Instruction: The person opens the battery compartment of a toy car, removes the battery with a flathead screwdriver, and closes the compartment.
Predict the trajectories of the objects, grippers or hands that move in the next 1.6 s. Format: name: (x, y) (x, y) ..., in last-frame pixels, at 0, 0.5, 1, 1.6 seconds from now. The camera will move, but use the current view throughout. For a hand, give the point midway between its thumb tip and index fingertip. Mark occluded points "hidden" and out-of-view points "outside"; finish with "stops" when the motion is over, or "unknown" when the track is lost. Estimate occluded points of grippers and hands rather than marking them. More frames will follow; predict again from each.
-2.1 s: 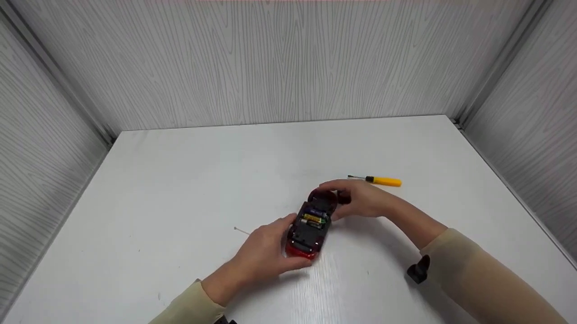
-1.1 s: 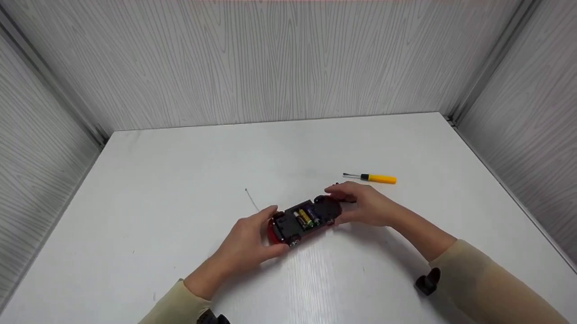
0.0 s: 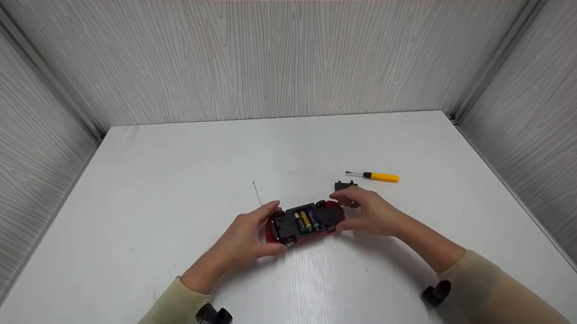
right hand: (329, 208) (327, 202) (311, 210) (310, 213)

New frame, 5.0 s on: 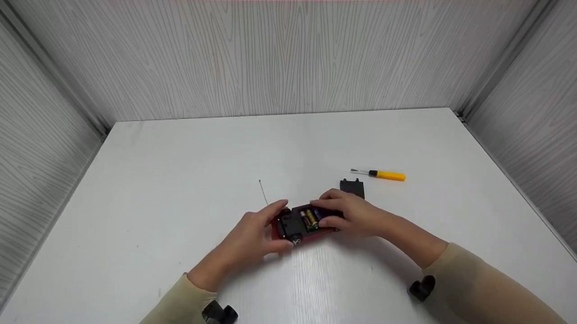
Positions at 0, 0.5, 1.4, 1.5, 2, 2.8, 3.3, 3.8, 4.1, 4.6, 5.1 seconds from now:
dark purple battery: (317, 215) (318, 214) (319, 218) (320, 218) (318, 218) (320, 219) (321, 219) (333, 208) (353, 193) (379, 189) (376, 193)
right hand: (311, 209) (312, 206) (314, 213) (314, 215) (314, 215) (315, 218) (316, 218) (329, 203) (348, 190) (373, 186) (372, 189)

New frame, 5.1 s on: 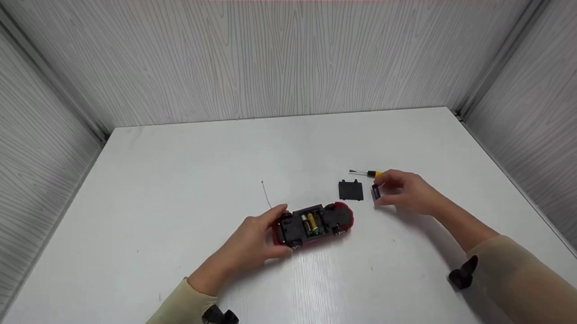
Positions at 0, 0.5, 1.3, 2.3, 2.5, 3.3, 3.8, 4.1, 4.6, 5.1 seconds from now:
right hand: (371, 190) (368, 191) (367, 188) (317, 212) (313, 216) stops

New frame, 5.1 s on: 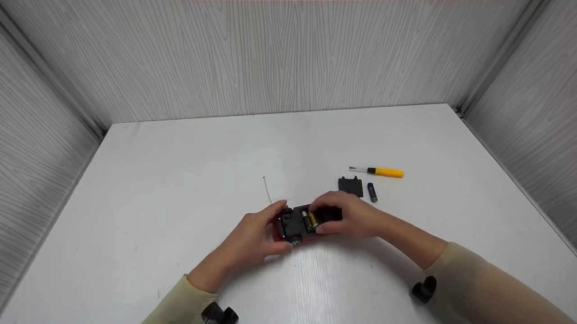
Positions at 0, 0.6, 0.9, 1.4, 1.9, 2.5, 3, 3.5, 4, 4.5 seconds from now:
gold and green battery: (314, 220) (313, 221) (314, 221) (315, 221) (324, 210) (364, 188) (386, 183) (386, 187) (383, 190) (383, 192)
right hand: (310, 217) (310, 218) (311, 219) (313, 219) (320, 206) (361, 185) (383, 179) (382, 184) (381, 187) (351, 190)

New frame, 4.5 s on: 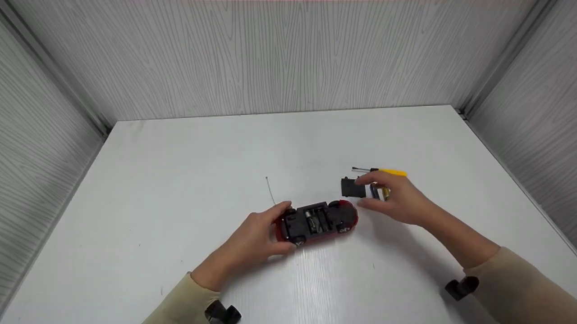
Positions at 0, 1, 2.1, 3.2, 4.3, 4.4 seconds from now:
right hand: (354, 190) (310, 219) stops

